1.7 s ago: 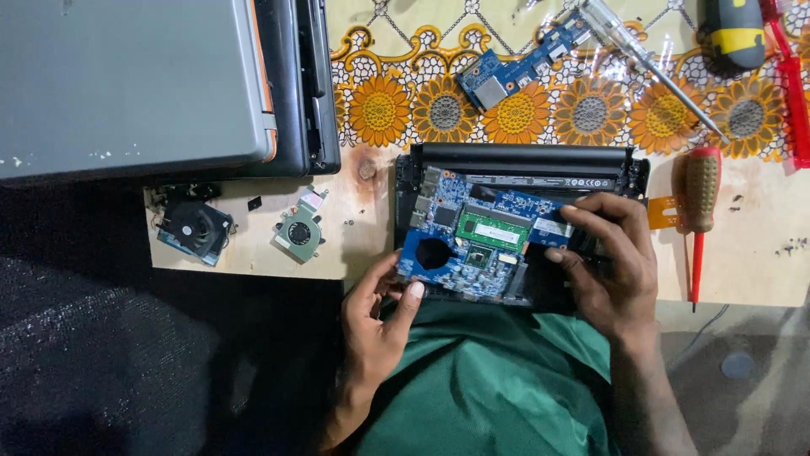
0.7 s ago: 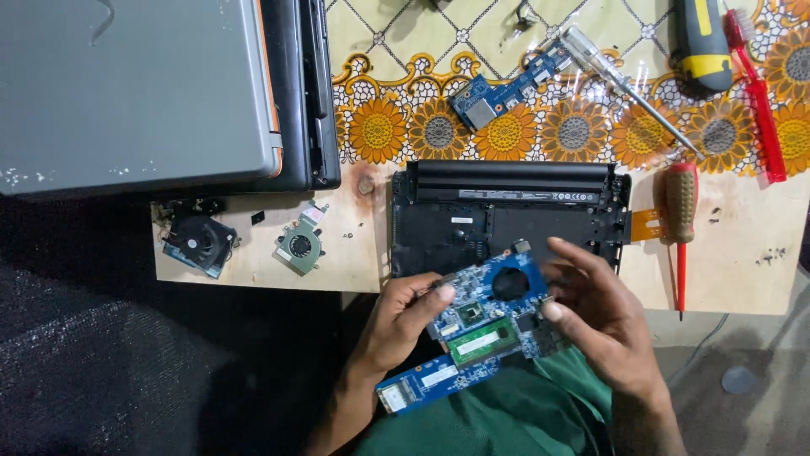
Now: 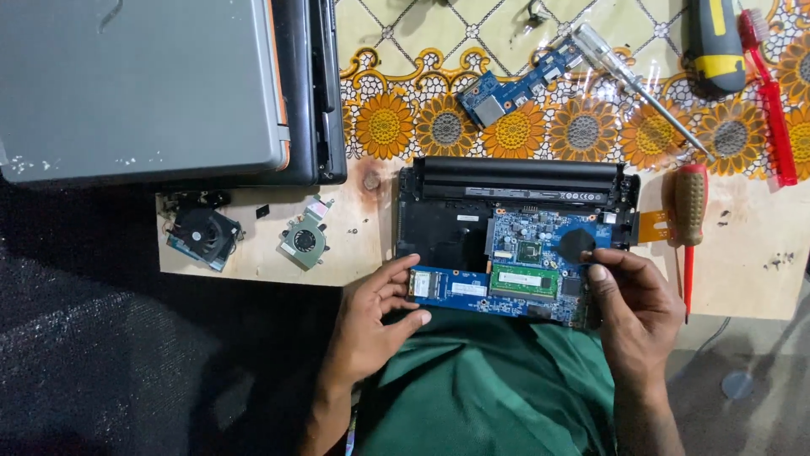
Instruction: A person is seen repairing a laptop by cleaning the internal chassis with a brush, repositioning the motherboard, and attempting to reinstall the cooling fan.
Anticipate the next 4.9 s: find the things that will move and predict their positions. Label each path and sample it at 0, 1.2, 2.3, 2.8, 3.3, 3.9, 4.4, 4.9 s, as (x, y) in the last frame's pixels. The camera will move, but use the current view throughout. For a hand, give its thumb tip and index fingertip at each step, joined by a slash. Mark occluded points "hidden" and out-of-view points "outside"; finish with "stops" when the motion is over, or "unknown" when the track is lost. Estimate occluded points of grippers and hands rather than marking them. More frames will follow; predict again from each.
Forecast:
blue laptop motherboard: (525, 270) (507, 273) (574, 265) (481, 254) (463, 257) (461, 256) stops
left hand: (430, 317)/(418, 257) (418, 313)/(405, 260) (501, 362)/(503, 324) (351, 273)/(375, 249) (428, 317)/(404, 267) (422, 305)/(409, 271) (418, 302)/(401, 267) (421, 299)/(390, 258)
right hand: (597, 272)/(600, 254) (569, 285)/(567, 261) (532, 334)/(541, 332) (521, 318)/(519, 257) (507, 311)/(493, 264) (504, 307)/(491, 265) (503, 306)/(489, 264) (498, 305)/(484, 264)

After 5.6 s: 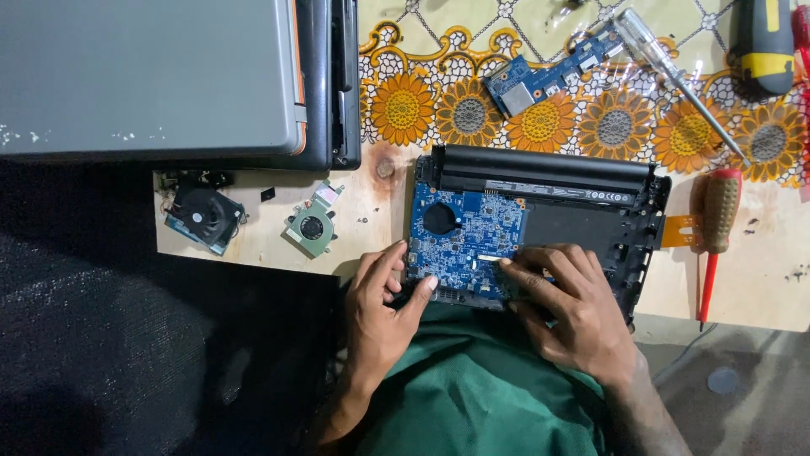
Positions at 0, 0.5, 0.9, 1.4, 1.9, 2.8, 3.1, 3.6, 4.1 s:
silver cooling fan with heatsink: (311, 225) (311, 225) (311, 225) (311, 225) (311, 225) (311, 225) (311, 225) (313, 231) (423, 267)
left hand: (431, 281)/(404, 243) (428, 271)/(405, 238) (427, 268)/(405, 239) (426, 265)/(407, 239) (421, 263)/(407, 240) (409, 261)/(409, 242) (343, 249)/(312, 215) (329, 250)/(295, 216) (427, 288)/(417, 248)
right hand: (513, 301)/(501, 263) (511, 305)/(504, 263) (512, 304)/(504, 264) (516, 311)/(520, 264) (535, 311)/(527, 269) stops

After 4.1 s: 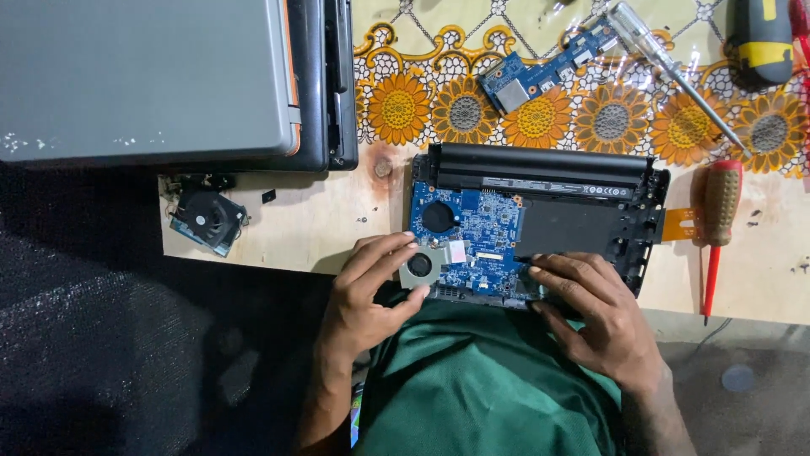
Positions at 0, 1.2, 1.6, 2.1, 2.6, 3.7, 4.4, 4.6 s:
blue laptop motherboard: (472, 247) (473, 247) (498, 252) (500, 267) (500, 257) (500, 248) stops
silver cooling fan with heatsink: (423, 265) (412, 259) (369, 263) (388, 272) (424, 273) (460, 279) stops
left hand: (427, 285)/(416, 245) (414, 289)/(401, 237) (366, 301)/(353, 244) (382, 309)/(379, 254) (420, 303)/(416, 255) (457, 302)/(455, 265) stops
right hand: (534, 308)/(529, 270) (535, 318)/(526, 273) (585, 326)/(573, 288) (594, 274)/(575, 249) (570, 277)/(561, 228) (563, 254)/(561, 227) (516, 295)/(515, 268) (503, 300)/(501, 270)

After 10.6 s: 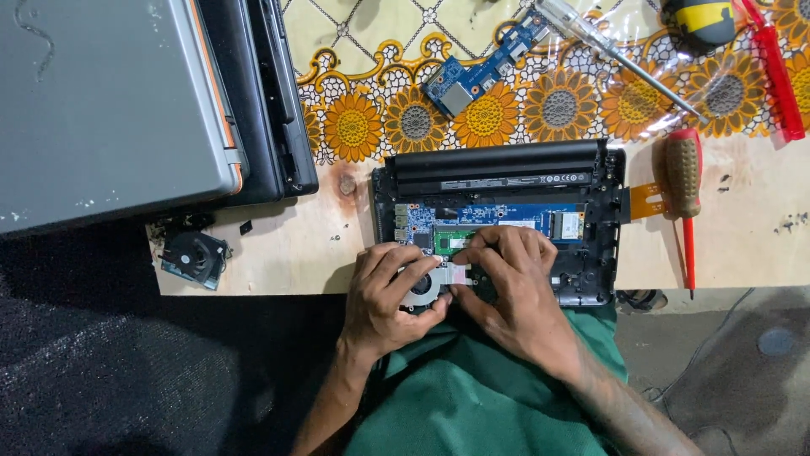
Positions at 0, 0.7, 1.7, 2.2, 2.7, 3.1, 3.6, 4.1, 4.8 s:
blue laptop motherboard: (467, 239) (467, 239) (476, 262) (462, 283) (85, 129) (4, 139) (228, 216) (477, 263) (463, 212)
silver cooling fan with heatsink: (424, 284) (421, 280) (430, 300) (419, 354) (139, 210) (71, 216) (246, 311) (446, 327) (439, 277)
black laptop bottom chassis: (497, 225) (497, 225) (511, 246) (509, 247) (51, 94) outside (226, 177) (486, 233) (493, 175)
small blue port circuit board: (481, 68) (481, 68) (481, 68) (481, 68) (481, 68) (471, 74) (514, 60) (536, 226) (477, 130)
left hand: (441, 294)/(440, 261) (399, 271)/(371, 234) (376, 255)/(389, 236) (326, 335)/(352, 269) (49, 298)/(29, 233) outside (154, 355)/(134, 265) (371, 307)/(374, 252) (370, 265)/(371, 206)
right hand: (455, 290)/(457, 266) (503, 279)/(527, 237) (644, 248)/(647, 217) (750, 198)/(730, 125) (570, 172)/(568, 127) (501, 104)/(452, 47) (529, 103)/(499, 43) (586, 272)/(546, 241) (652, 247)/(651, 233)

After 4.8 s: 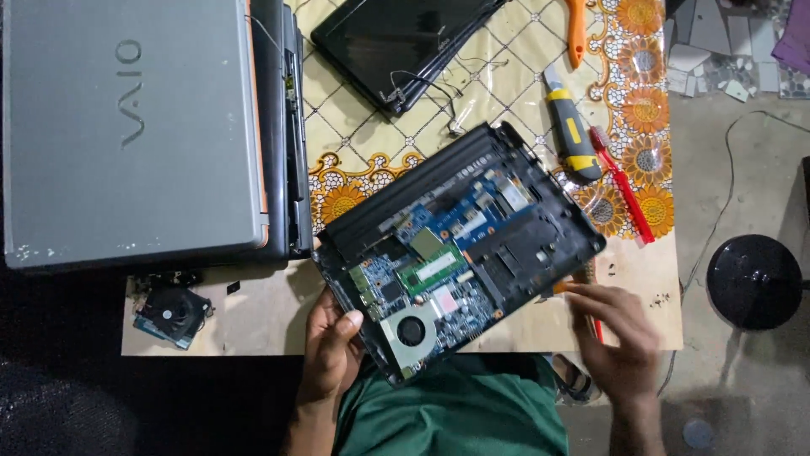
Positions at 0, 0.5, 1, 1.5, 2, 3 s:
blue laptop motherboard: (433, 279) (419, 277) (409, 284) (393, 297) (387, 299) (415, 314)
silver cooling fan with heatsink: (413, 331) (398, 329) (386, 333) (371, 345) (367, 345) (389, 357)
black laptop bottom chassis: (456, 251) (435, 250) (423, 262) (407, 279) (400, 278) (432, 299)
small blue port circuit board: (445, 218) (419, 212) (409, 224) (395, 239) (384, 239) (412, 262)
orange flat ribbon cable: (559, 288) hidden hidden hidden (503, 305) (453, 295)
left hand: (357, 317)/(359, 270) (342, 319)/(341, 277) (336, 323)/(333, 282) (323, 334)/(320, 291) (319, 334)/(320, 291) (342, 337)/(353, 300)
right hand: (568, 311)/(566, 299) (523, 309)/(513, 276) (521, 322)/(495, 273) (518, 310)/(501, 283) (515, 311)/(515, 310) (448, 81)/(454, 69)

